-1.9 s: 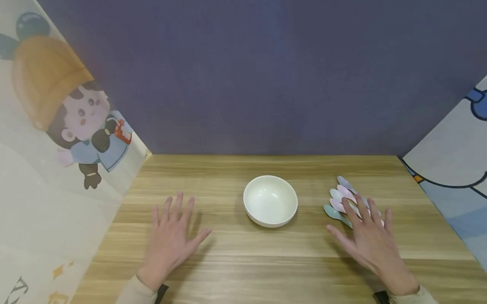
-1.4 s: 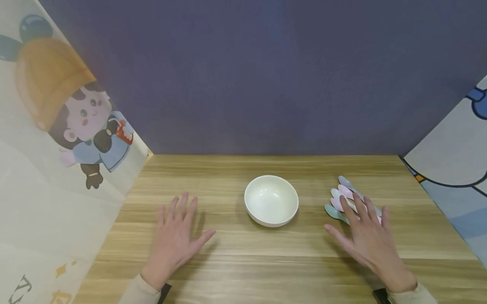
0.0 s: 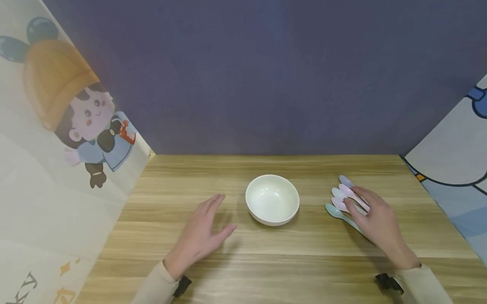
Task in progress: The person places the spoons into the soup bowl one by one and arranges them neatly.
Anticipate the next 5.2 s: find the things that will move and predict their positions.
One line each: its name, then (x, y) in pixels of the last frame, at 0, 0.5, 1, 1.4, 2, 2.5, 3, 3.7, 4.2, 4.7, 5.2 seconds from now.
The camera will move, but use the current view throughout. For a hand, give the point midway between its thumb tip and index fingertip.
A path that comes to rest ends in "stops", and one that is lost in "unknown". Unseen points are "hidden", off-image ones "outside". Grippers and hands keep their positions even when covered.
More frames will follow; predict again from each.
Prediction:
lavender plastic spoon: (351, 186) (351, 186) (351, 186) (351, 186) (351, 186) (351, 186) (351, 186) (355, 189) (355, 190) (359, 190) (360, 190)
left hand: (231, 211) (239, 209) (244, 208) (250, 206) (255, 206) stops
right hand: (353, 196) (359, 192) (361, 190) (362, 188) (361, 187) (363, 188) (363, 190) (361, 192) (361, 192) (364, 191) (366, 192)

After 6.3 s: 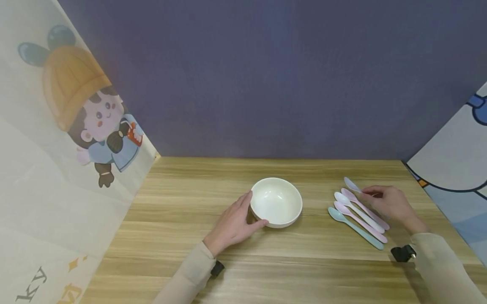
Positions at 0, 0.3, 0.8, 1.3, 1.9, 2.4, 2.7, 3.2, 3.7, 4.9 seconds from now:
lavender plastic spoon: (361, 192) (360, 192) (358, 192) (356, 193) (351, 193) (348, 194) (346, 194) (342, 194) (337, 195) (327, 197)
right hand: (366, 195) (364, 195) (362, 195) (360, 196) (355, 196) (352, 197) (351, 197) (346, 197) (340, 198) (331, 199)

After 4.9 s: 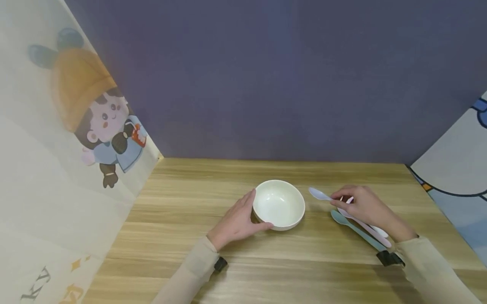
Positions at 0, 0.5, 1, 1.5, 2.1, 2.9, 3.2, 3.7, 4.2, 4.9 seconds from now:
lavender plastic spoon: (330, 199) (327, 199) (322, 199) (317, 200) (314, 200) (308, 201) (306, 201) (301, 202) (295, 204) (290, 208)
right hand: (334, 202) (330, 202) (325, 202) (320, 202) (316, 203) (310, 204) (307, 204) (303, 205) (298, 206) (295, 207)

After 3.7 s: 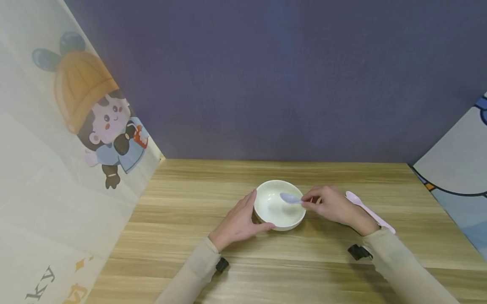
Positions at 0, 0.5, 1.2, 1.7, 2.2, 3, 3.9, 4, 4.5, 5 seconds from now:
lavender plastic spoon: (302, 202) (296, 204) (291, 208) stops
right hand: (305, 205) (299, 206) (297, 207) (299, 206) (302, 203) (319, 198) (330, 197) (332, 198) (340, 199) (347, 199)

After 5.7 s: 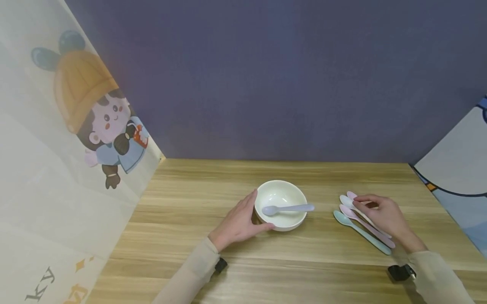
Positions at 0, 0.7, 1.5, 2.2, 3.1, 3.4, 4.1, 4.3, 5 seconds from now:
pink plastic spoon: (354, 197) (354, 197) (354, 197) (365, 210) (366, 208) (365, 205) (365, 203) (364, 204) (358, 204)
right hand: (358, 203) (369, 204) (372, 208) (372, 210) (372, 209) (372, 207) (370, 204) (369, 204) (361, 203)

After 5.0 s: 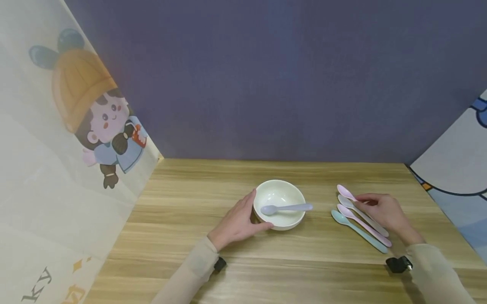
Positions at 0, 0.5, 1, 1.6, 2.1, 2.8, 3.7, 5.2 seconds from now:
pink plastic spoon: (357, 201) (350, 200) (343, 200) (339, 200) (334, 200) (324, 200) (317, 203) (307, 204)
right hand: (359, 202) (353, 201) (345, 202) (340, 202) (335, 203) (326, 202) (317, 204) (309, 208)

